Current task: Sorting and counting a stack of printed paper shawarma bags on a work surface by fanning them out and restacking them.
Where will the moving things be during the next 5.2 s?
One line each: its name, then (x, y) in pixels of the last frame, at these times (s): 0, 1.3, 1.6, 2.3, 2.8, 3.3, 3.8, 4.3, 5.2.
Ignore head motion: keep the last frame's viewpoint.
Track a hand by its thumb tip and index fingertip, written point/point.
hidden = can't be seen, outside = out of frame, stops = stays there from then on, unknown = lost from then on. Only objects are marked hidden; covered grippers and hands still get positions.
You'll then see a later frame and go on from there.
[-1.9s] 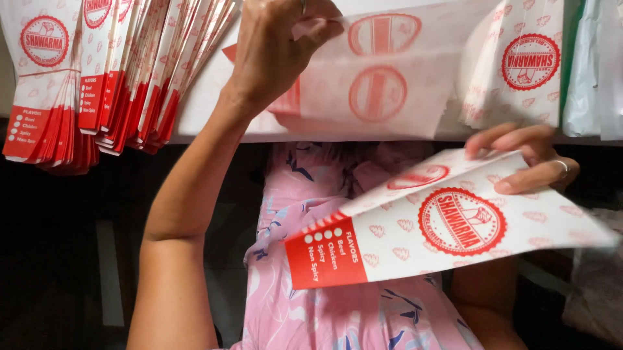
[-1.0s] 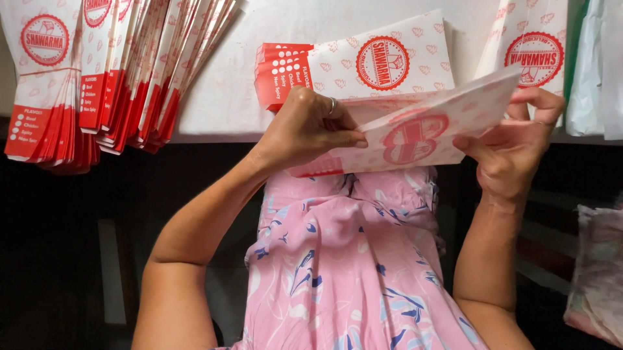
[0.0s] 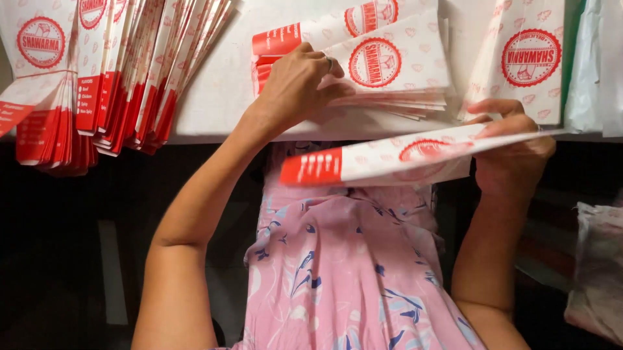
small bunch of shawarma paper bags: (409, 160) (412, 183) (414, 182) (405, 176) (478, 59) (439, 12) stops
red and white shawarma paper bag: (350, 29) (344, 22) (349, 32) (362, 58) (359, 62) (361, 64) (361, 64) (361, 64) hidden
left hand: (348, 88)/(337, 77) (312, 25)/(306, 17) unknown
right hand: (482, 146)/(489, 139) (515, 169)/(480, 162) (497, 169)/(480, 162) (483, 161)/(471, 155) (546, 78)/(560, 82) (491, 70)/(468, 25) (365, 107)/(360, 94) (364, 108)/(363, 98) (356, 99)/(362, 101)

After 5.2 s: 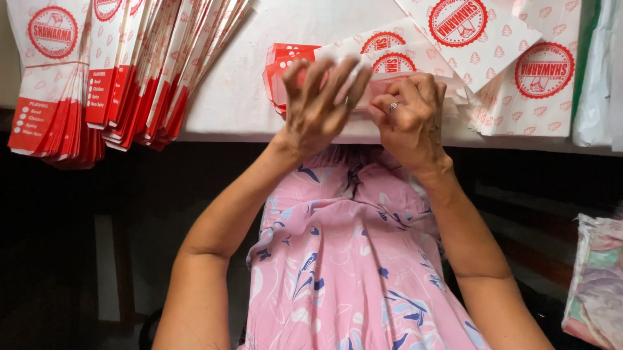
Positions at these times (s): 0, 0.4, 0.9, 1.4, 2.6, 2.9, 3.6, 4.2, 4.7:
small bunch of shawarma paper bags: (456, 19) (456, 19) (456, 19) (456, 19) (405, 103) (407, 97) (405, 123) (411, 187) (450, 123)
red and white shawarma paper bag: hidden hidden hidden hidden hidden hidden hidden (386, 71) (369, 62)
left hand: (360, 82)/(363, 81) (337, 95)/(337, 94) (324, 94)/(320, 91) (237, 100)/(249, 79) (366, 85)/(358, 80) (365, 84)/(361, 85) (389, 98)/(383, 94) (353, 16)/(348, 20) (345, 88)/(342, 92)
right hand: (368, 101)/(374, 103) (372, 97)/(380, 97) (379, 131)/(394, 107) (443, 112)/(450, 112) (471, 75)/(469, 77) (481, 130)/(547, 42) (424, 87)/(441, 85) (438, 223)/(429, 218) (561, 104)/(544, 95)

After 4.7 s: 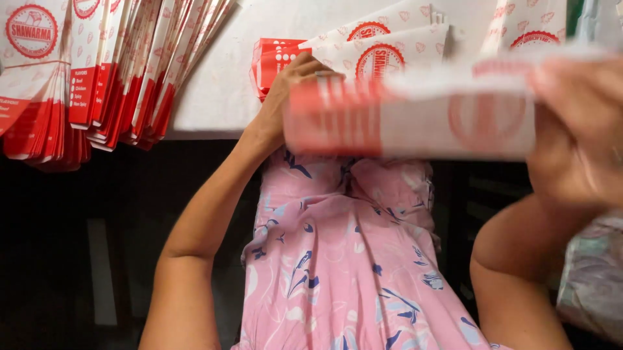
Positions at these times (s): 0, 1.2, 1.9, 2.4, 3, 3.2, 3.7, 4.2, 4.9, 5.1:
stack of red and white shawarma bags: (355, 58) (352, 72) (354, 66) (348, 69) stops
small bunch of shawarma paper bags: hidden hidden hidden hidden hidden (109, 52) (86, 61) (391, 94) (421, 231) (434, 249)
left hand: (335, 84)/(332, 87) (326, 125)/(331, 22) (304, 95)/(329, 20) (359, 96)/(351, 36) (92, 34)/(79, 9) (119, 37)/(106, 39) (76, 39)/(83, 38) (302, 85)/(277, 83) (333, 18)/(315, 25) (346, 14)/(346, 12)
right hand: (546, 92)/(529, 84) (385, 129)/(355, 13) (396, 110)/(359, 25) (357, 89)/(353, 37) (364, 97)/(368, 32) (367, 106)/(367, 33) (399, 90)/(396, 39) (508, 85)/outside (528, 216)/(523, 224) (548, 237)/(521, 213)

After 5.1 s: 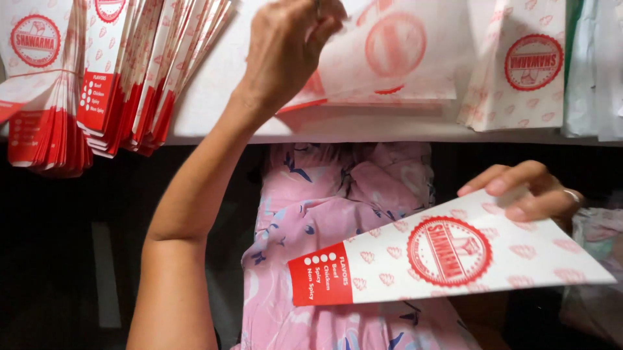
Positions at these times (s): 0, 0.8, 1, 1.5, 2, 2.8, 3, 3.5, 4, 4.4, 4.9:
stack of red and white shawarma bags: (360, 93) (360, 93) (360, 93) (360, 93) (360, 93) (360, 93) (380, 70) (362, 70) (355, 51) (292, 29) (354, 69)
small bunch of shawarma paper bags: (428, 255) (401, 151) (411, 148) (413, 199) (482, 241) (477, 223) (469, 214) (414, 167) (418, 165) (408, 158) (404, 156)
red and white shawarma paper bag: (375, 53) (383, 37) (383, 37) (383, 37) hidden hidden hidden hidden hidden hidden hidden
red and white shawarma paper bag: hidden hidden hidden (399, 128) (403, 30) (402, 19) (376, 56) hidden hidden hidden hidden
left hand: (338, 22)/(338, 20) (364, 150)/(359, 149) (365, 154)/(358, 145) (357, 112)/(356, 106) (364, 28)/(372, 34) (344, 56)/outside (343, 103)/(360, 20) (326, 105)/(353, 19) (327, 90)/(329, 33) (295, 70)/(259, 14) (326, 96)/(354, 17)
right hand: (540, 244)/(514, 219) (456, 132)/(483, 131) (460, 157)/(527, 136) (510, 169)/(522, 133) (585, 233)/(559, 210) (575, 223)/(549, 201) (556, 215)/(536, 192) (488, 157)/(498, 157) (488, 163)/(500, 155) (477, 149)/(499, 135) (478, 144)/(490, 134)

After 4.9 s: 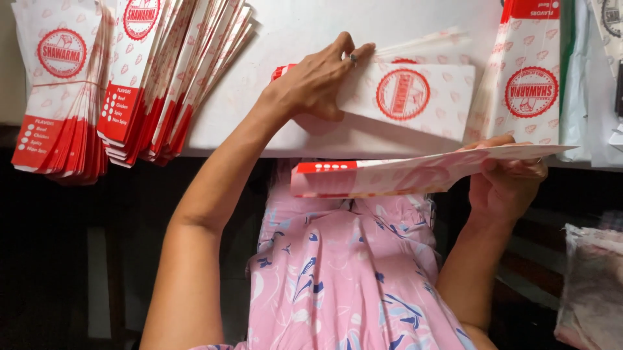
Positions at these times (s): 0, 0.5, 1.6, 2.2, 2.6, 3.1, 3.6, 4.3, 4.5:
small bunch of shawarma paper bags: (414, 173) (422, 153) (414, 47) (395, 96) (389, 103) (384, 121) (432, 219) (414, 141) (409, 148)
red and white shawarma paper bag: hidden hidden hidden hidden hidden (410, 72) (380, 74) (374, 73) (374, 73)
left hand: (339, 113)/(370, 42) (375, 105)/(388, 69) (304, 102)/(281, 58) (349, 84)/(348, 84) (350, 92)/(349, 89) (358, 88)/(347, 76) (363, 41)/(356, 50) (368, 143)/(361, 134) (370, 144)/(359, 131)
right hand: (485, 164)/(496, 155) (494, 145)/(526, 124) (457, 68)/(482, 42) (453, 87)/(482, 100) (451, 99)/(493, 77) (436, 129)/(501, 63) (523, 195)/(499, 181) (461, 148)/(516, 124) (462, 154)/(519, 131)

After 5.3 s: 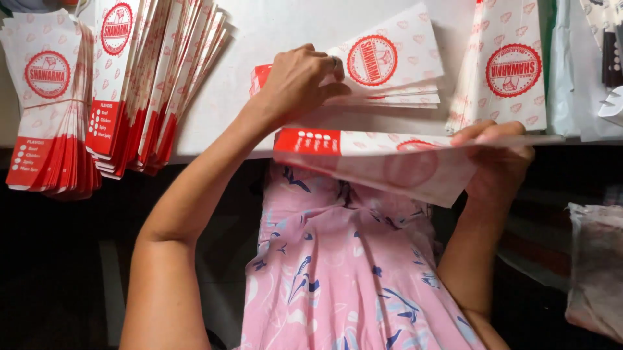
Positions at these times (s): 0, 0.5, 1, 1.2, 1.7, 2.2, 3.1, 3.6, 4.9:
small bunch of shawarma paper bags: (399, 160) (395, 144) (390, 146) (435, 223) (392, 171) (399, 138) (407, 182) (398, 153) (430, 142)
red and white shawarma paper bag: hidden hidden (396, 97) (368, 62) (351, 70) (352, 70) hidden hidden hidden
red and white shawarma paper bag: hidden hidden hidden hidden hidden (408, 115) (359, 69) (349, 75) hidden
left hand: (347, 90)/(334, 79) (354, 132)/(346, 132) (345, 106)/(342, 106) (329, 22)/(315, 16) (358, 96)/(343, 95) (355, 148)/(342, 137) (345, 67)/(332, 71) (358, 148)/(356, 142) (336, 89)/(342, 79)
right hand: (469, 147)/(482, 143) (451, 136)/(479, 125) (459, 145)/(481, 149) (501, 187)/(512, 189) (456, 145)/(473, 139) (450, 148)/(503, 121) (489, 170)/(480, 165) (444, 138)/(461, 131) (508, 142)/(593, 112)

